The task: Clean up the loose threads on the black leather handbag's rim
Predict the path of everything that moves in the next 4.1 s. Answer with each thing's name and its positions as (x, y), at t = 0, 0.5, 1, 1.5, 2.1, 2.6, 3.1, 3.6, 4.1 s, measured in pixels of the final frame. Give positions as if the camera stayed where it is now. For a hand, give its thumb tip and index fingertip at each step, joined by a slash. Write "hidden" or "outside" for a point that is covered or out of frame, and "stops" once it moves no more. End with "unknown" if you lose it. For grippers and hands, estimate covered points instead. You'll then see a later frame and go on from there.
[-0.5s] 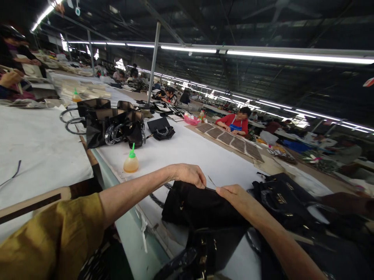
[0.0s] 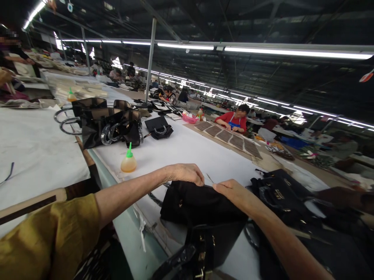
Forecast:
left hand: (202, 186)/(201, 189) (207, 188)/(203, 192) (205, 190)/(205, 195) (201, 179)/(196, 184) (187, 182)/(187, 183) (184, 186)/(186, 190) (185, 182)/(182, 188) (186, 182)/(182, 190) (181, 171)/(179, 186)
right hand: (213, 186)/(225, 196) (215, 184)/(224, 199) (215, 192)/(223, 201) (214, 191)/(226, 200) (213, 192)/(224, 202) (197, 184)/(209, 190) (196, 182)/(206, 191) (195, 187)/(204, 194) (188, 184)/(197, 195)

